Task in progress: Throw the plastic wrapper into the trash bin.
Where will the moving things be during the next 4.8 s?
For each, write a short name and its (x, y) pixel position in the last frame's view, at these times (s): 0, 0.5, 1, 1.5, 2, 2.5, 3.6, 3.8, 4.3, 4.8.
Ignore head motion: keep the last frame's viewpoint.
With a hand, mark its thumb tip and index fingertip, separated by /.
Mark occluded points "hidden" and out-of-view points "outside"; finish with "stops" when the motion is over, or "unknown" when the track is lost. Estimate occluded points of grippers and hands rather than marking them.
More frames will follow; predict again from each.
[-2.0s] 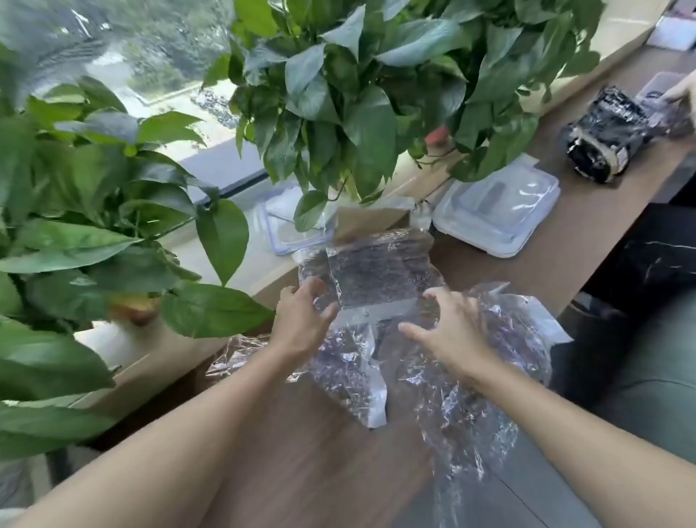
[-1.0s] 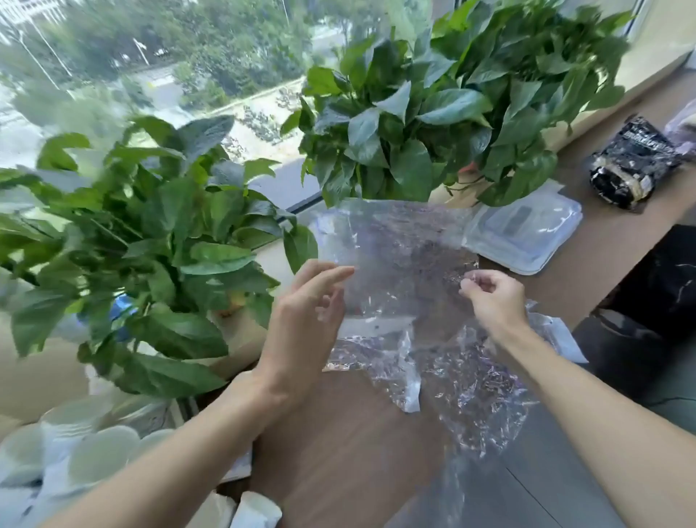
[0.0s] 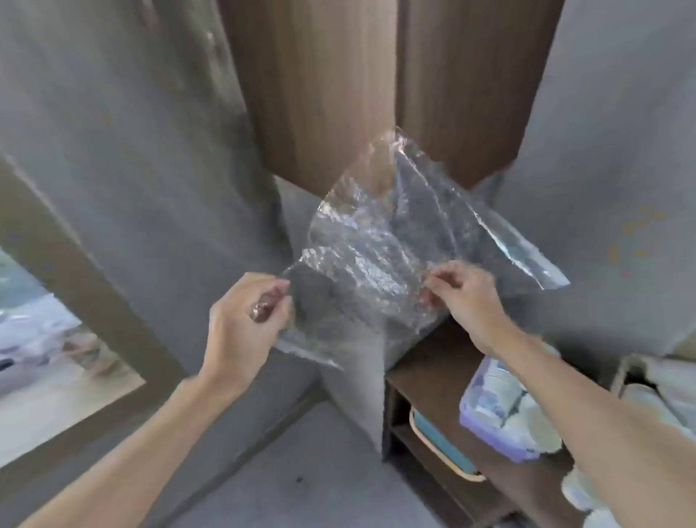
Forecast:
flat clear plastic bag with white strip: (391, 250) (56, 394) outside outside outside outside outside outside outside outside
left hand: (284, 301)/(289, 288) outside outside outside outside outside outside outside outside (313, 431)/(307, 429)
right hand: (429, 283)/(429, 284) (202, 375)/(195, 371) (30, 522)/(23, 514) outside outside outside outside outside outside (330, 416)/(324, 404)

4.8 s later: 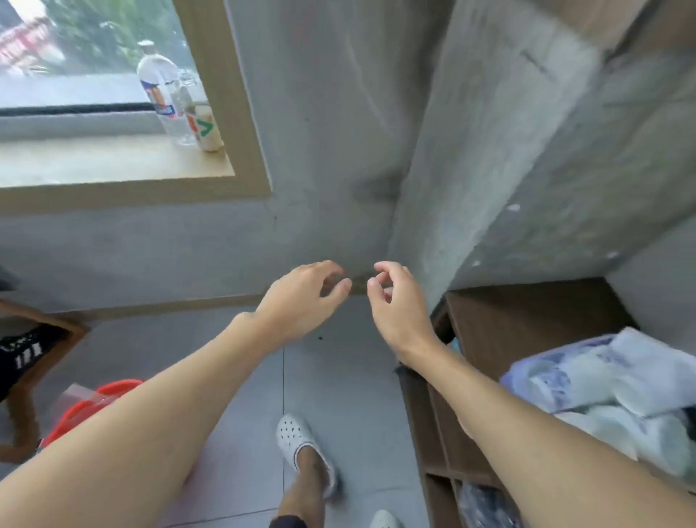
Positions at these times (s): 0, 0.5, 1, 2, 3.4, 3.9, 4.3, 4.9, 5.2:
bunch of crumpled clear plastic wrappers: hidden hidden hidden hidden hidden (481, 216) (238, 234) (79, 365) (70, 411)
left hand: (348, 279)/(344, 277) outside unknown
right hand: (373, 277)/(373, 264) outside unknown

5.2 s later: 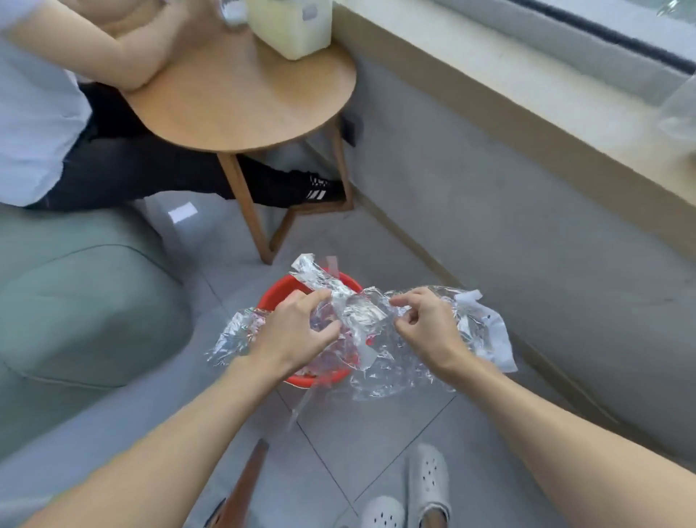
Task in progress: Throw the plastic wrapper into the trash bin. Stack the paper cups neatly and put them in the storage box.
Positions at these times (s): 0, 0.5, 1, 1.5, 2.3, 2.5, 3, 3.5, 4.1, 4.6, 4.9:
bunch of crumpled clear plastic wrappers: (370, 332) (302, 326) (308, 323) (309, 327) (306, 329) (315, 324) (321, 321) (333, 313) hidden hidden hidden
left hand: (339, 322)/(333, 291) (292, 328)/(276, 306) (307, 329)/(306, 310) (303, 334)/(286, 313) (303, 327)/(276, 316) (316, 331)/(287, 318) (328, 334)/(306, 321) (410, 295)/(396, 293) unknown
right hand: (399, 317)/(389, 304) (328, 319)/(317, 313) (323, 320)/(319, 302) (315, 321)/(319, 299) (314, 319)/(315, 296) (321, 319)/(324, 296) (329, 326)/(330, 301) (440, 301)/(450, 275) unknown

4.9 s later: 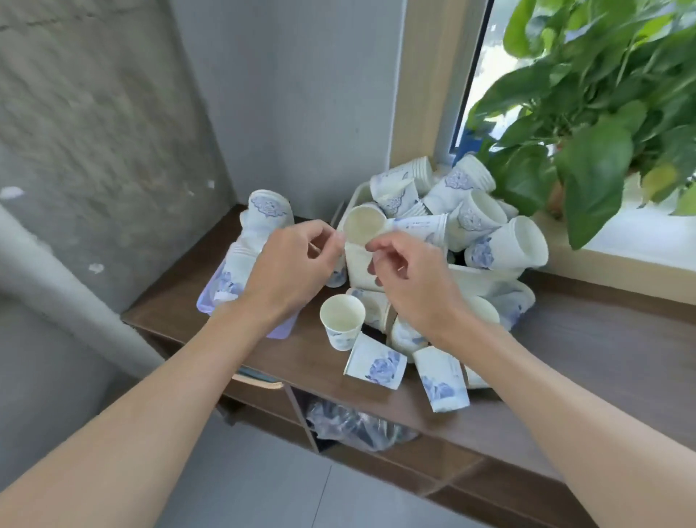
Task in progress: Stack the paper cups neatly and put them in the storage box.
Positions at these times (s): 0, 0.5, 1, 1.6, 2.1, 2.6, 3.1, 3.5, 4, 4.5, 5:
white paper cup with blue print: (375, 361) (375, 361) (375, 361) (390, 352) (435, 357) (418, 351) hidden hidden hidden hidden hidden
white paper cup with blue print: (442, 379) (442, 379) (436, 372) (449, 382) (444, 392) (424, 378) (409, 389) (402, 396) (398, 394) (359, 380) (351, 375)
white paper cup with blue print and writing: (476, 377) (476, 377) (476, 377) (476, 377) (476, 377) (476, 377) (494, 363) (488, 372) (419, 377) hidden hidden
white paper cup with blue print: (408, 336) (408, 336) (408, 336) (408, 336) (408, 336) (408, 336) (408, 336) (408, 336) (408, 336) (412, 345) (414, 352)
left hand: (342, 230)/(341, 253) (389, 352)/(382, 360) (362, 377)/(344, 346) (373, 362)/(375, 357) (428, 373)/(440, 368) (434, 385)/(420, 359) (430, 409)/(413, 372) (427, 427)/(413, 379) (423, 425)/(399, 357) (383, 386)/(363, 357) (370, 385)/(352, 354)
right hand: (379, 251)/(363, 247) (462, 386)/(452, 375) (423, 394)/(454, 358) (440, 416)/(473, 384) (435, 424)/(475, 395) (419, 415)/(438, 382) (513, 371)/(534, 350) (518, 382)/(523, 377) (437, 392)/(424, 382) (410, 357)/(418, 322) (402, 350)/(414, 312)

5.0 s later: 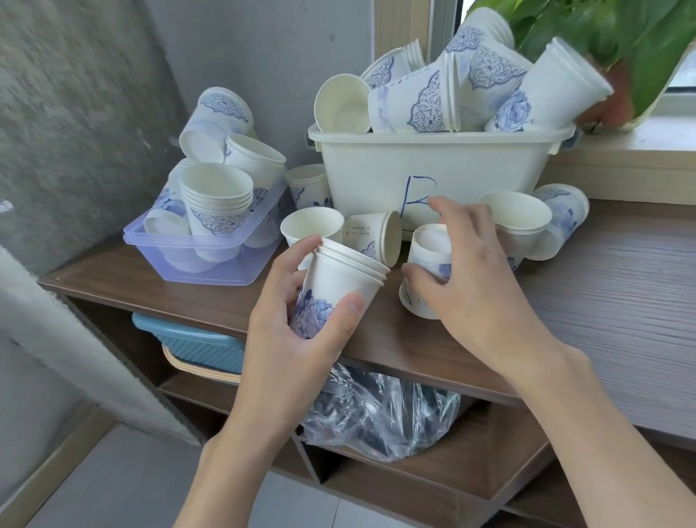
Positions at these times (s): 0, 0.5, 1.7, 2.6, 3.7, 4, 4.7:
white paper cup with blue print: (332, 296) (348, 305) (356, 308) (223, 288) (276, 251) (302, 256) (301, 270)
white paper cup with blue print: (427, 272) (465, 248) (379, 260) hidden hidden hidden hidden
white paper cup with blue print: (311, 230) (311, 230) (311, 230) (312, 246) (282, 171) hidden hidden
white paper cup with blue print and writing: (372, 237) (372, 237) (372, 237) (372, 237) (372, 237) (372, 237) (363, 226)
left hand: (361, 298)/(326, 241) (374, 304)/(334, 241) (379, 314)/(349, 241) (241, 275)/(204, 217) (309, 236)/(250, 130) (324, 248)/(289, 182) (329, 271)/(289, 219)
right hand: (409, 266)/(420, 205) (455, 249)/(499, 185) (401, 248)/(369, 239) (278, 240)/(307, 206) (242, 100)/(299, 66) (333, 159)/(348, 156) (388, 230)/(388, 212)

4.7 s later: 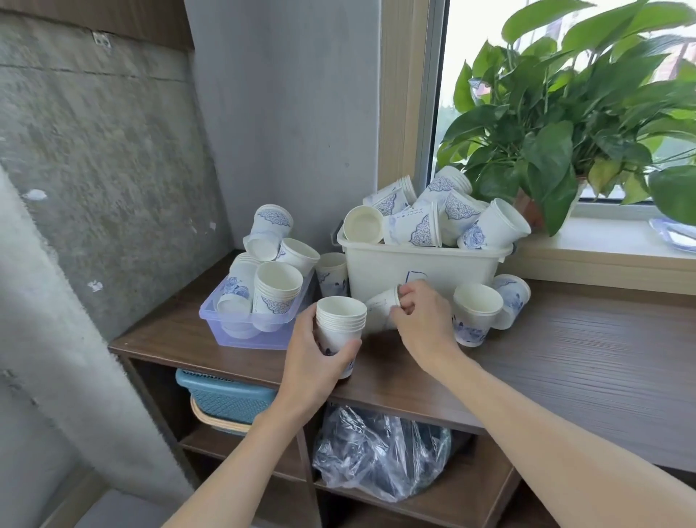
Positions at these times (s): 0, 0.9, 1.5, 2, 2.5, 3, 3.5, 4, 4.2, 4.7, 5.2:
white paper cup with blue print: (339, 341) (394, 308) (407, 323) (396, 330) (407, 327) (418, 322) (434, 321) (452, 312) (449, 312) (434, 331) (397, 330)
white paper cup with blue print and writing: (382, 309) (415, 276) hidden hidden hidden hidden hidden hidden hidden hidden hidden
white paper cup with blue print: (474, 314) (474, 314) (479, 316) (472, 301) (449, 264) (439, 285) hidden hidden hidden hidden hidden
white paper cup with blue print: (508, 299) (508, 299) (508, 299) (508, 299) (508, 299) (508, 299) (508, 299) (508, 299) (503, 306) (492, 277) (427, 277)
left hand: (361, 342)/(329, 304) (417, 322)/(392, 254) (428, 336)/(410, 275) (417, 344)/(402, 281) (424, 344)/(415, 276) (437, 343)/(417, 261) (450, 341)/(441, 269) (463, 332)/(459, 267) (460, 331)/(457, 265) (447, 352)/(445, 277) (421, 353)/(400, 251)
right hand: (397, 311)/(397, 299) (427, 264)/(408, 257) (477, 311)/(474, 293) (480, 307)/(474, 303) (465, 261)/(465, 264) (452, 271)/(444, 271) (492, 287)/(487, 285) (511, 285)/(529, 266) (516, 293)/(512, 286) (520, 270)/(518, 277) (448, 259)/(432, 257)

